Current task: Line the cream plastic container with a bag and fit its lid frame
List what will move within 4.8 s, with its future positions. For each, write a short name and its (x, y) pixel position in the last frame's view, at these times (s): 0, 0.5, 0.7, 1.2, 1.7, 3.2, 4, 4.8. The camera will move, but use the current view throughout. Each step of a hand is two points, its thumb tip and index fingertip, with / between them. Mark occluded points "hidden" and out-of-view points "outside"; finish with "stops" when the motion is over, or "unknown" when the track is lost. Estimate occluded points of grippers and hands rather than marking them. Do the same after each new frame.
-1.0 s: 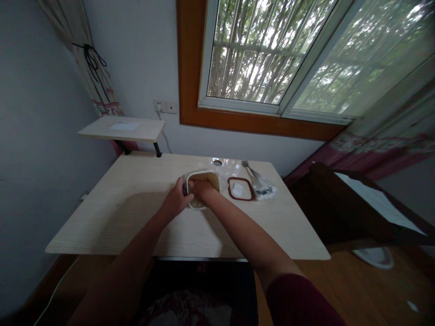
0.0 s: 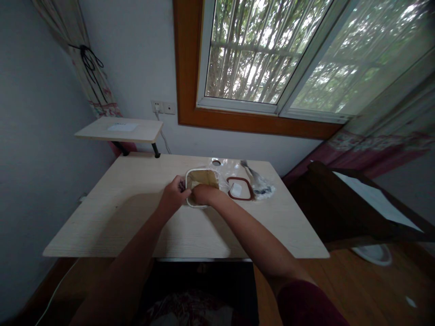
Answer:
cream plastic container: (203, 186) (191, 181) (190, 182) (188, 182) (190, 185) (192, 189) (195, 196) (197, 201)
clear plastic liner bag: (203, 184) (192, 181) (190, 182) (191, 183) (192, 185) (193, 189) (196, 194) (198, 198)
left hand: (187, 190)/(184, 188) (177, 184)/(173, 182) (177, 182)/(172, 181) (177, 180)/(172, 180) (179, 184)/(174, 181) (178, 190)/(175, 186) (180, 196)/(177, 192) (181, 200)/(178, 196)
right hand: (195, 199)/(195, 199) (216, 175)/(218, 177) (212, 181)/(211, 186) (213, 186)/(214, 187) (217, 180)/(218, 175) (215, 180)/(218, 177) (209, 177)/(208, 167) (217, 168)/(216, 165)

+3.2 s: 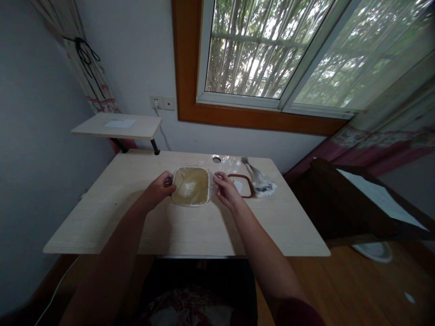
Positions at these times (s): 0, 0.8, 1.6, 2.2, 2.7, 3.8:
cream plastic container: (190, 187) (194, 194) (196, 199) (195, 193) (190, 187) (190, 184)
clear plastic liner bag: (192, 187) (195, 192) (197, 196) (196, 192) (190, 187) (191, 184)
left hand: (177, 187)/(174, 184) (178, 194)/(175, 190) (179, 198)/(176, 194) (179, 193)/(175, 189) (176, 189)/(171, 185) (192, 187)/(194, 185)
right hand: (214, 178)/(217, 174) (208, 175)/(207, 164) (216, 165)/(215, 162) (216, 172)/(213, 170) (196, 210)/(198, 201) (202, 201)/(198, 199)

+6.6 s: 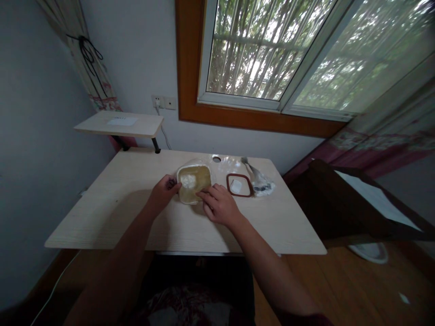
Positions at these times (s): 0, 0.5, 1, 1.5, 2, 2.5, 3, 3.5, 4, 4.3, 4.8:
cream plastic container: (194, 185) (202, 191) (206, 193) (205, 192) (203, 190) (205, 193) stops
clear plastic liner bag: (194, 183) (201, 187) (205, 189) (204, 190) (202, 188) (202, 190) (204, 193) (203, 193) (202, 193) (204, 194) (205, 196)
left hand: (181, 183)/(175, 184) (190, 198)/(187, 193) (194, 202)/(191, 196) (192, 196)/(186, 196) (191, 193)/(185, 194) (188, 188)/(186, 191) (197, 177)/(195, 179) (185, 176)/(183, 172) (182, 180)/(180, 177) (181, 173)/(184, 171) (195, 169)/(209, 176)
right hand: (204, 204)/(197, 195) (192, 194)/(193, 190) (197, 194)/(196, 192) (193, 196)/(192, 192) (211, 178)/(213, 176) (219, 179)/(220, 179) (214, 178)/(213, 178) stops

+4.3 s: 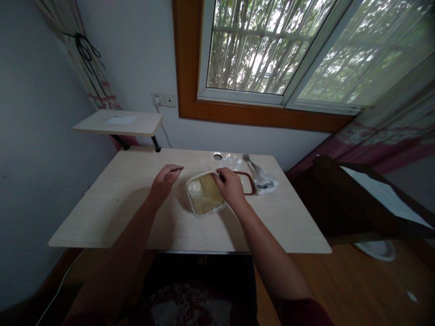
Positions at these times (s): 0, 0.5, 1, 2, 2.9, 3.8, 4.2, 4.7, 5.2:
cream plastic container: (206, 193) (206, 196) (205, 192) (197, 183) stops
clear plastic liner bag: (205, 193) (205, 195) (204, 192) (197, 182) stops
left hand: (180, 172)/(183, 170) (194, 167)/(208, 174) (182, 173)/(187, 174) (186, 193)/(186, 168) (179, 197)/(177, 181) (175, 195)/(174, 187) (185, 202)/(188, 197) (186, 201)/(189, 199) (178, 189)/(177, 186)
right hand: (214, 174)/(214, 175) (212, 174)/(212, 176) (214, 172)/(215, 175) (211, 167)/(208, 170) (214, 194)/(215, 187) (213, 200)/(211, 198) (200, 204)/(197, 198) (200, 202)/(198, 200) (212, 197)/(212, 196)

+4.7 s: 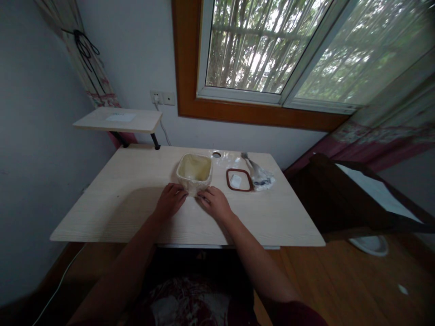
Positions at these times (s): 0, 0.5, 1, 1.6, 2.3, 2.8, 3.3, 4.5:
left hand: (186, 196)/(188, 195) (178, 185)/(177, 182) (179, 182)/(178, 179) (180, 184)/(178, 180) (178, 186)/(178, 185) (187, 184)/(186, 186) (178, 174)/(177, 175) (172, 164)/(181, 162)
right hand: (199, 197)/(198, 196) (211, 193)/(211, 192) (204, 193)/(203, 192) (215, 186)/(214, 181) (214, 180)/(210, 177) (219, 179)/(215, 177) (218, 181)/(214, 180) (201, 198)/(208, 170)

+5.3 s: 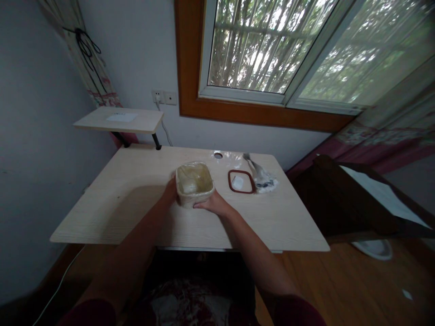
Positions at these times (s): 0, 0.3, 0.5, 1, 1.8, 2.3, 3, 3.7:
left hand: (184, 179)/(184, 178) (173, 171)/(176, 168) (170, 164)/(174, 161) (186, 171)/(185, 168) (182, 167)/(178, 168) (181, 176)/(175, 182) (182, 179)/(178, 182) (189, 187)/(187, 188)

